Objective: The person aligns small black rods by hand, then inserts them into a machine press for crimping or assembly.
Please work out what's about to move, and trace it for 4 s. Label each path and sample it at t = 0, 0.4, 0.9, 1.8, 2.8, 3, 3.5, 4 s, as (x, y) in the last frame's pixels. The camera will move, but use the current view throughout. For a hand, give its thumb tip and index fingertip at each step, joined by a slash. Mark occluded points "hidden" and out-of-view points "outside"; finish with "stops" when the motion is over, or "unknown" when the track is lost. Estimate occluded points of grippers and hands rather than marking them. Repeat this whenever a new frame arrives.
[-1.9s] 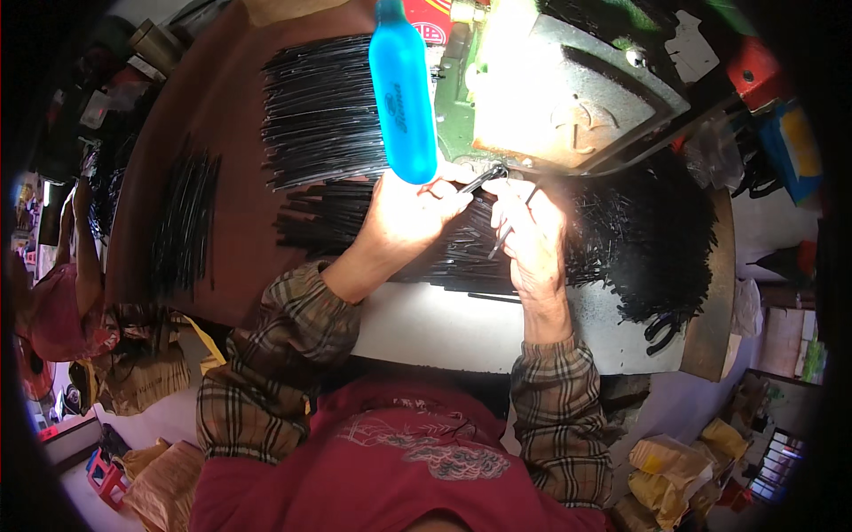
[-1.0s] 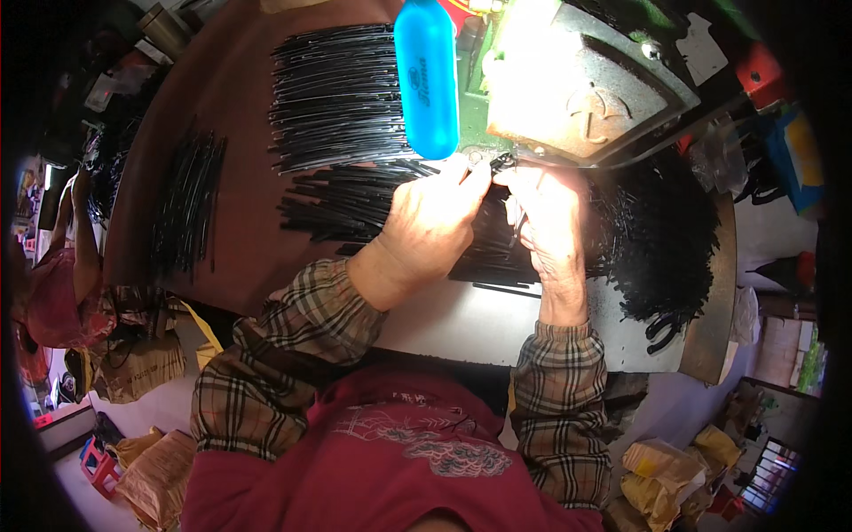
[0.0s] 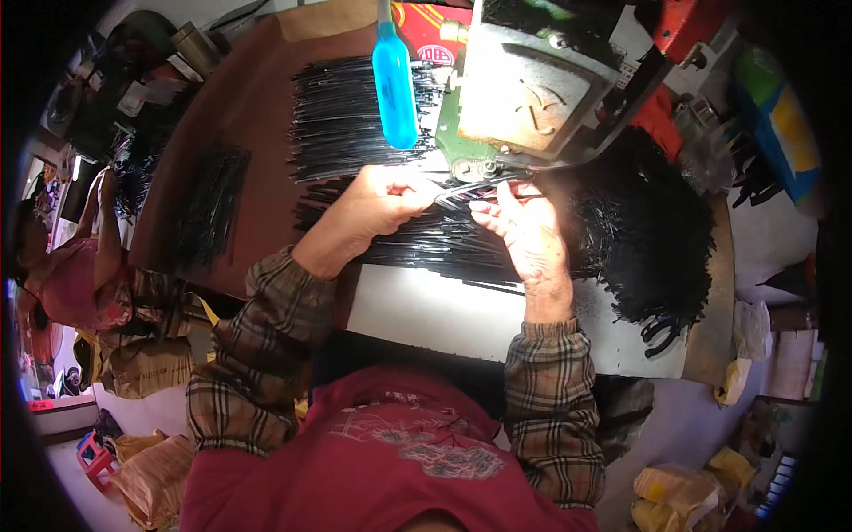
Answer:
black channel rib rod: (450, 193) (460, 186) (464, 183) (469, 174) (467, 171) (495, 165) (424, 273) (433, 271)
short thin black rod: (506, 197) (515, 195) (525, 197) (528, 181) (524, 181) (549, 190) hidden hidden
left hand: (431, 198)/(432, 198) (443, 190)/(444, 195) (453, 184)/(454, 190) (468, 160)/(482, 162) (458, 148)/(480, 153) (466, 153)/(469, 160) (410, 235)/(417, 229) (451, 238)/(455, 218)
right hand: (505, 186)/(498, 187) (509, 185)/(508, 190) (516, 187)/(516, 191) (535, 181)/(534, 177) (534, 181)/(533, 177) (533, 178)/(529, 178) (521, 327)/(527, 312) (644, 337)/(647, 322)

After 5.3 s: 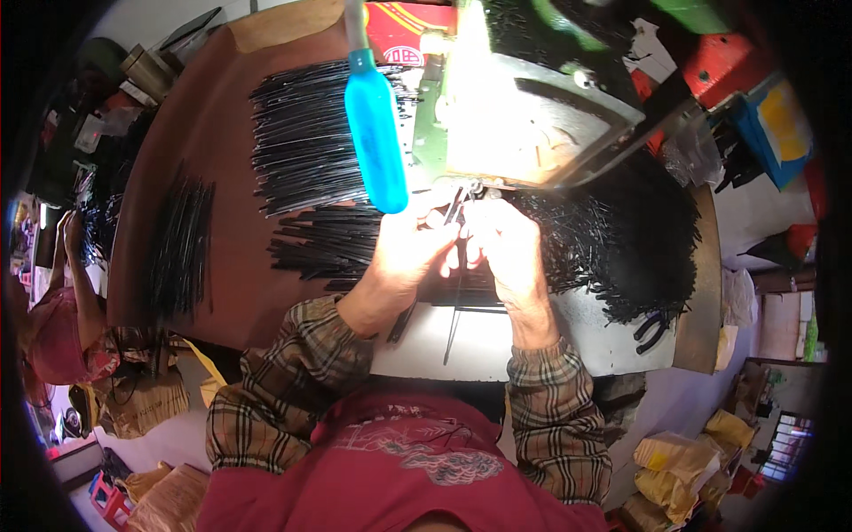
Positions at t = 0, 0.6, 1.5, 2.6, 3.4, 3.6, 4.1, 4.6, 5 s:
black channel rib rod: (429, 259) (433, 265) (433, 262) (440, 246) (438, 252) (439, 255) (442, 265) (435, 249) (331, 273)
long thin black rod: (459, 282) (467, 282) (471, 289) (442, 277) (451, 275) (453, 280) (464, 290) (464, 280) (343, 261)
left hand: (464, 229)/(466, 196) (471, 222)/(479, 207) (464, 233)/(470, 200) (444, 265)/(440, 263) (453, 258)/(453, 255) (455, 261)/(456, 256) (465, 256)/(476, 250) (450, 260)/(449, 266) (323, 275)/(338, 269)
right hand: (472, 216)/(465, 213) (482, 208)/(474, 207) (494, 205)/(478, 211) (472, 218)/(465, 213) (484, 215)/(472, 206) (492, 212)/(475, 205) (502, 209)/(475, 199) (491, 219)/(483, 217) (491, 246)/(495, 240)

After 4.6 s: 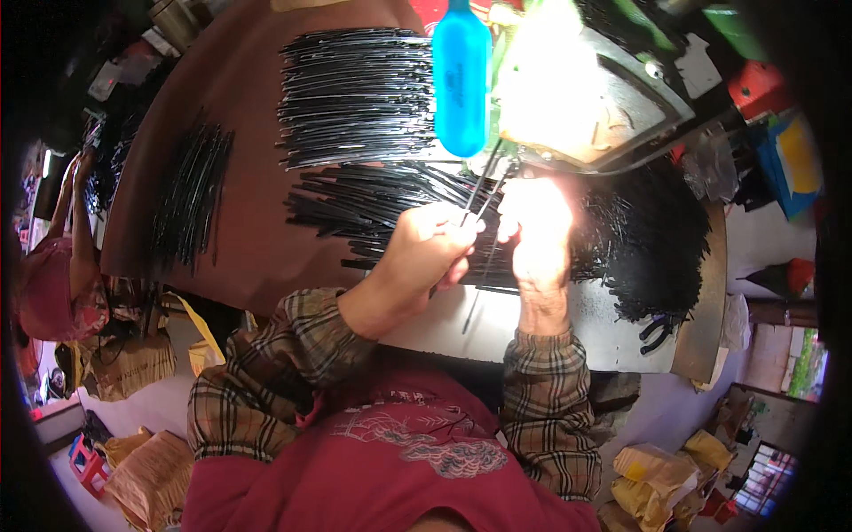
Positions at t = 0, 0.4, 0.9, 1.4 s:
black channel rib rod: (465, 219) (354, 231) hidden hidden
long thin black rod: (489, 255) (368, 220) hidden hidden
left hand: (479, 232)/(476, 239) (346, 232)/(360, 229) (348, 249)/(347, 224) (485, 310)/(509, 298)
right hand: (522, 197)/(515, 195) (519, 225)/(522, 220) (587, 215)/(594, 214) (604, 235)/(610, 238)

